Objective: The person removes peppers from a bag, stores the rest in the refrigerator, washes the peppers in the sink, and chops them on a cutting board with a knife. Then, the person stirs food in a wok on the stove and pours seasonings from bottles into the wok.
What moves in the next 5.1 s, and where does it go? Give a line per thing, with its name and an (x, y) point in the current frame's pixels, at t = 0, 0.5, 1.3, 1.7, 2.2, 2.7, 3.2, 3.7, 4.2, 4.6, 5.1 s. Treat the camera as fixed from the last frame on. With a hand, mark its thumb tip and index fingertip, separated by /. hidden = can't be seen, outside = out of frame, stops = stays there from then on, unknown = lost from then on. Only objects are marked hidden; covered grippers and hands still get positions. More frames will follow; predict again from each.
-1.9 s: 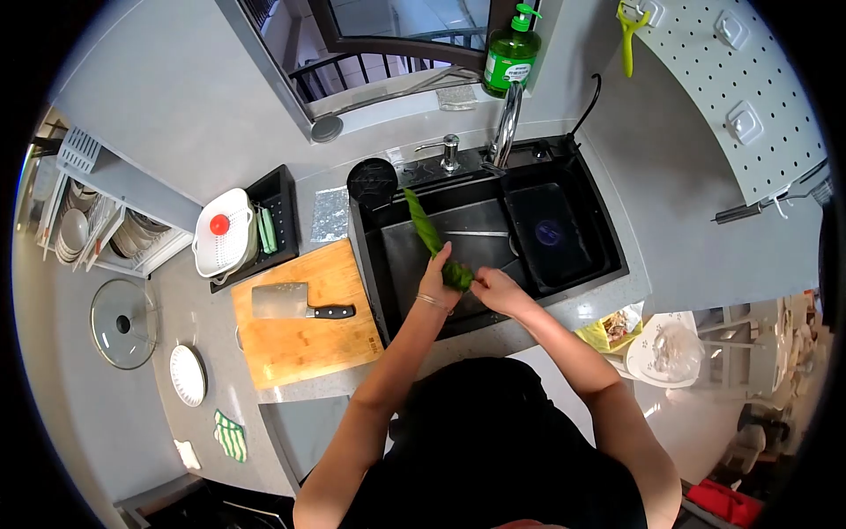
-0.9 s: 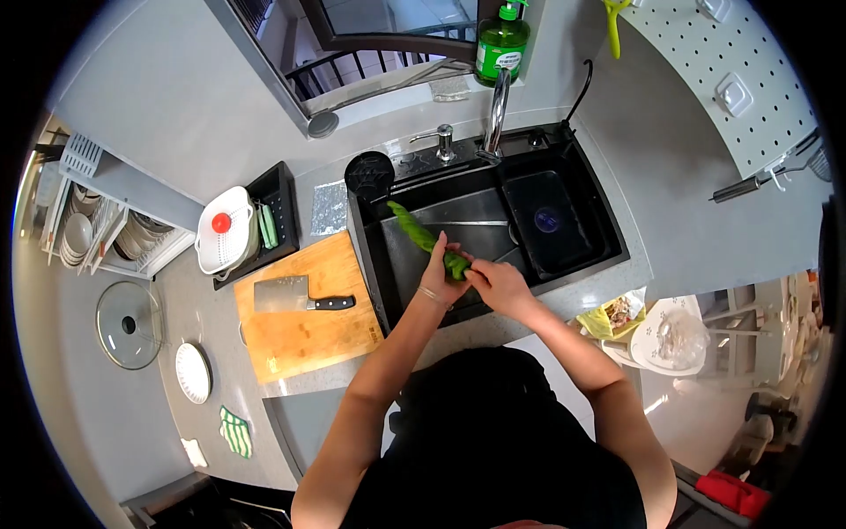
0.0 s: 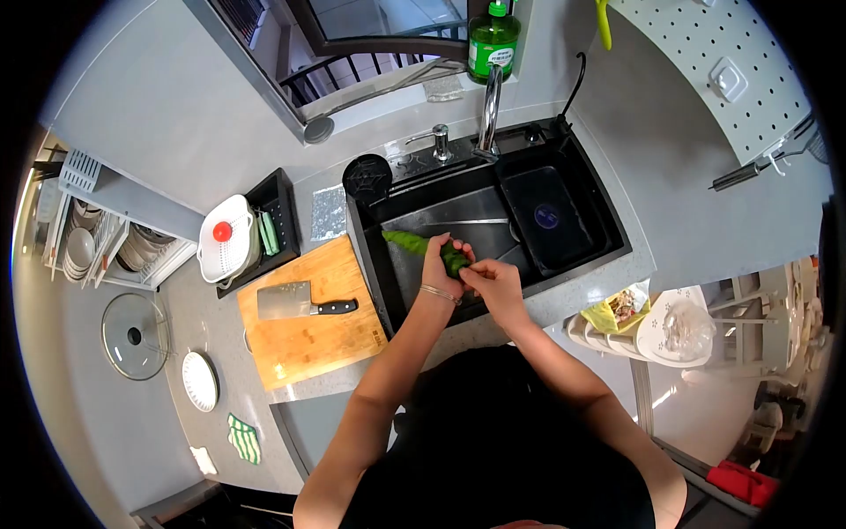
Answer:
long green pepper: (428, 249) (414, 249) (459, 268) (460, 274) (453, 281) (448, 271) (471, 282) (458, 273) (437, 269) (463, 225) (476, 198)
green pepper stem: hidden hidden hidden (490, 263) (491, 274) (491, 261) (515, 275) hidden hidden hidden hidden
left hand: (445, 233)/(450, 243) (440, 237)/(447, 250) (479, 281)/(470, 249) (484, 283)/(470, 268) (484, 286)/(471, 274) (471, 281)/(464, 264) (485, 295)/(480, 279) (473, 280)/(463, 266) (459, 274)/(448, 264) (482, 230)/(470, 217) (489, 191)/(479, 183)
right hand: (464, 273)/(466, 276) (459, 270)/(463, 273) (468, 261)/(473, 258) (482, 271)/(481, 266) (482, 283)/(484, 280) (480, 270)/(482, 269) (502, 278)/(505, 280) (541, 282)/(534, 270) (645, 284)/(647, 278) (495, 167)/(492, 156) (483, 165)/(481, 154)

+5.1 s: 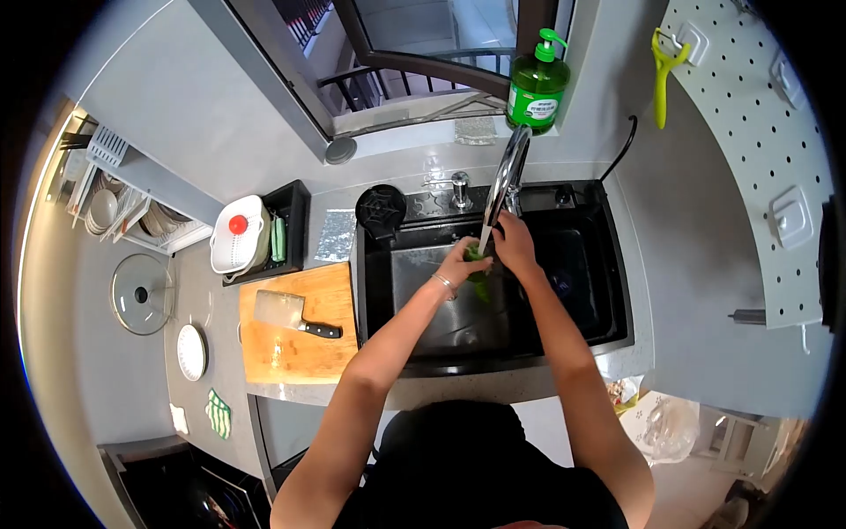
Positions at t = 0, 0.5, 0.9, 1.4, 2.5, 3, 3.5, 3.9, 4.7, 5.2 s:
long green pepper: (476, 264) (464, 260) (458, 271) (452, 273) (474, 265) (354, 329) (263, 349) (268, 355) (272, 346) (291, 354)
pointed green pepper half: hidden hidden hidden hidden hidden hidden hidden hidden (257, 348) (243, 321)
cleaver with black handle: (292, 315) (292, 315) (292, 315) (292, 315) (292, 315) (292, 315) (287, 309) (307, 325) (293, 332) (332, 325)
left hand: (491, 260)/(484, 248) (474, 266)/(458, 248) (430, 316)/(421, 300) (466, 278)/(463, 262) (478, 285)/(473, 256) (385, 340)/(382, 310) (281, 345)/(277, 333) (280, 364)/(269, 349) (253, 354)/(242, 343) (290, 351)/(287, 341)
right hand: (495, 227)/(496, 215) (470, 252)/(475, 244) (497, 232)/(492, 228) (466, 245)/(485, 230) (496, 217)/(493, 220) (447, 285)/(445, 281) (309, 337)/(295, 320) (312, 370)/(315, 357) (296, 373)/(300, 365) (331, 371)/(337, 362)

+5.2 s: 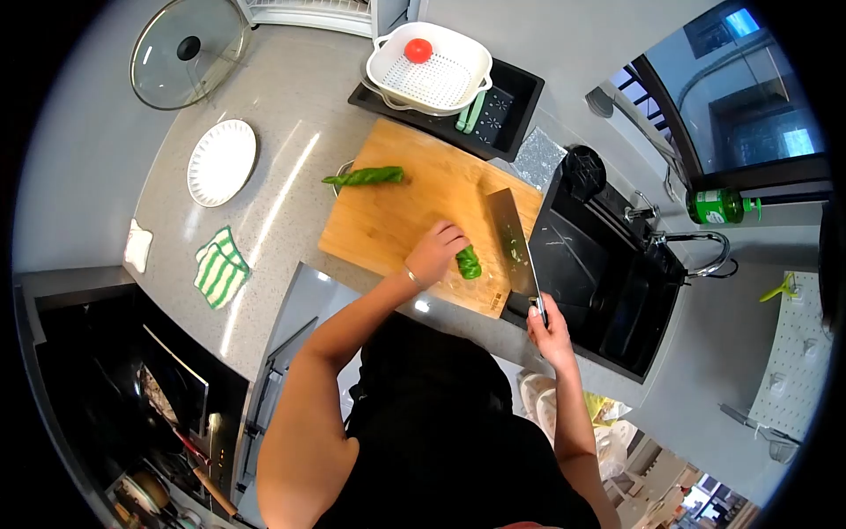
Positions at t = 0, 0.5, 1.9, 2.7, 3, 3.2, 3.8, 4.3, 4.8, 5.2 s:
long green pepper: (467, 261) (467, 263) (472, 263) (473, 264) (482, 263) (509, 269) (576, 302) (581, 294) (591, 295) (597, 293)
cleaver with black handle: (516, 251) (492, 276) (469, 273) (470, 211) stops
left hand: (455, 253)/(466, 242) (456, 255)/(456, 249) (452, 262)/(453, 260) (470, 266)/(457, 254) (477, 262)/(467, 252) (505, 267)/(502, 261) (566, 298)/(567, 292) (576, 301)/(576, 288) (587, 299)/(585, 289) (590, 296)/(585, 285)
right hand: (530, 312)/(528, 301) (522, 332)/(521, 319) (499, 329)/(508, 314) (491, 267)/(503, 247) (484, 279)/(487, 263) (518, 283)/(513, 271) (586, 310)/(576, 306) (592, 302)/(590, 294) (598, 301)/(592, 298) (607, 313)/(611, 308)

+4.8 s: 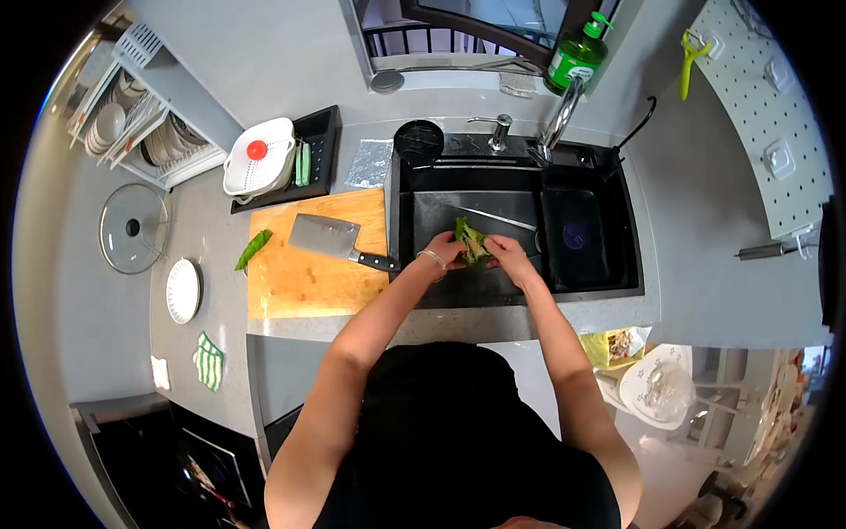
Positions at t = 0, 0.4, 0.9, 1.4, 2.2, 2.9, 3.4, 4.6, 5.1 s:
long green pepper: (471, 241) (464, 234) (468, 236) (465, 233) (452, 239) (454, 253) (474, 234) (496, 217) (489, 227)
pale pepper seed core: hidden (472, 244) (476, 243) (476, 237) (500, 237) (629, 347) hidden hidden hidden
left hand: (467, 247)/(465, 238) (470, 242)/(466, 235) (470, 253)/(468, 236) (469, 250)/(469, 236) (451, 239)/(455, 238) (456, 253)/(456, 249) (481, 235)/(477, 232) (490, 229)/(479, 224) (492, 229)/(477, 216)
right hand: (486, 241)/(480, 242) (480, 247)/(481, 239) (478, 251)/(482, 239) (476, 248)/(482, 238) (493, 242)/(496, 236) (630, 341)/(637, 343) (552, 224)/(554, 222) (497, 220)/(501, 209) (492, 230)/(491, 218)

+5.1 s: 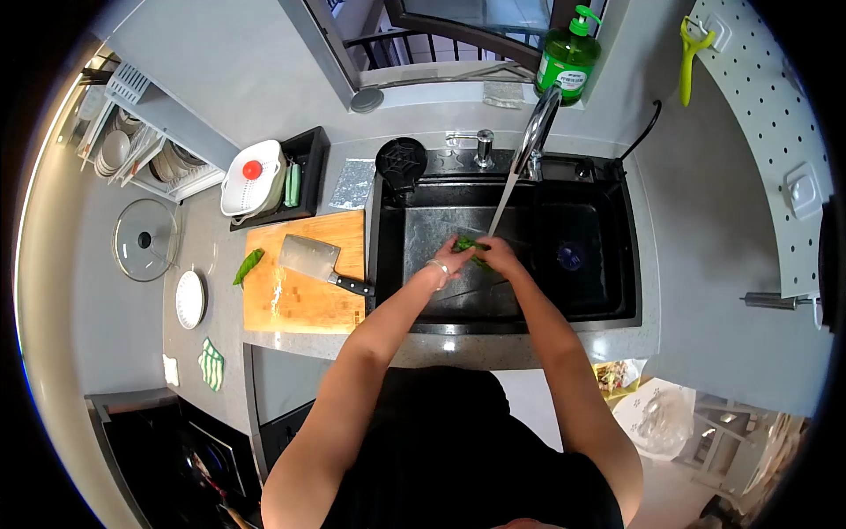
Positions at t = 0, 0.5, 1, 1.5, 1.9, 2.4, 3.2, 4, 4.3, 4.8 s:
long green pepper: (471, 250) (469, 247) (468, 247) (456, 252) (454, 250) (467, 260) (493, 242) (475, 232) (480, 236) (483, 233)
left hand: (472, 253)/(459, 237) (466, 251)/(462, 231) (464, 246)/(459, 239) (459, 253)/(457, 247) (456, 254)/(456, 244) (461, 262)/(466, 252) (488, 242)/(492, 232) (473, 236)/(475, 223) (466, 243)/(455, 228) (481, 234)/(476, 222)
right hand: (474, 252)/(476, 240) (479, 250)/(477, 240) (484, 239)/(491, 234) (465, 253)/(469, 246) (464, 258)/(468, 253) (500, 283)/(505, 281) (628, 383)/(628, 383) (478, 236)/(476, 221) (486, 238)/(484, 227) (491, 232)/(489, 223)

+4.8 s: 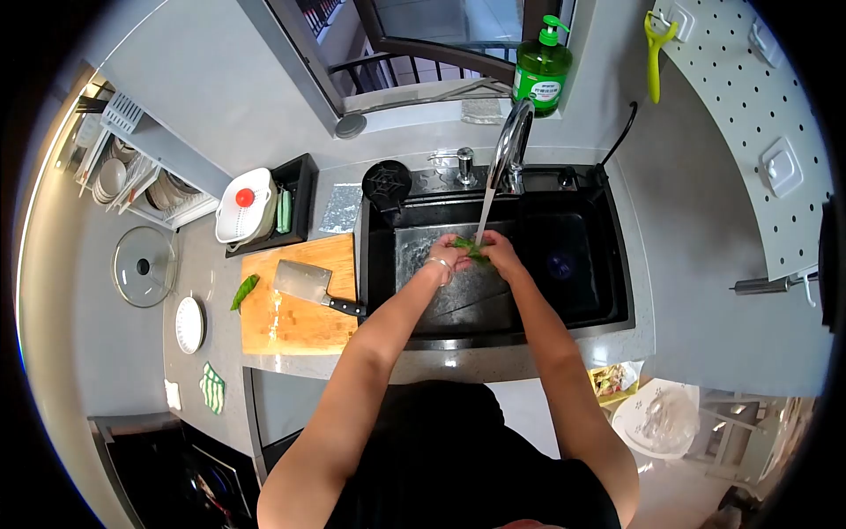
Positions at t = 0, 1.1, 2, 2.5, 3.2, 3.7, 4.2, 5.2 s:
long green pepper: (469, 249) (279, 307) (265, 314) (278, 308) stops
cleaver with black handle: (315, 287) (315, 287) (315, 287) (301, 285) (281, 292) (281, 294) (278, 296) (265, 307)
left hand: (466, 250)/(461, 239) (268, 317)/(258, 303) (271, 333)/(263, 316) (279, 317)/(274, 305) (272, 308)/(272, 307) (272, 309)/(270, 307) (272, 311)/(270, 309) (266, 314)/(265, 312)
right hand: (477, 247)/(475, 239) (476, 224)/(473, 225) (445, 259)/(443, 257) (319, 317)/(302, 296) (297, 317)/(295, 307) (295, 319)/(297, 310) (290, 323)/(294, 316) (280, 324)/(282, 319)

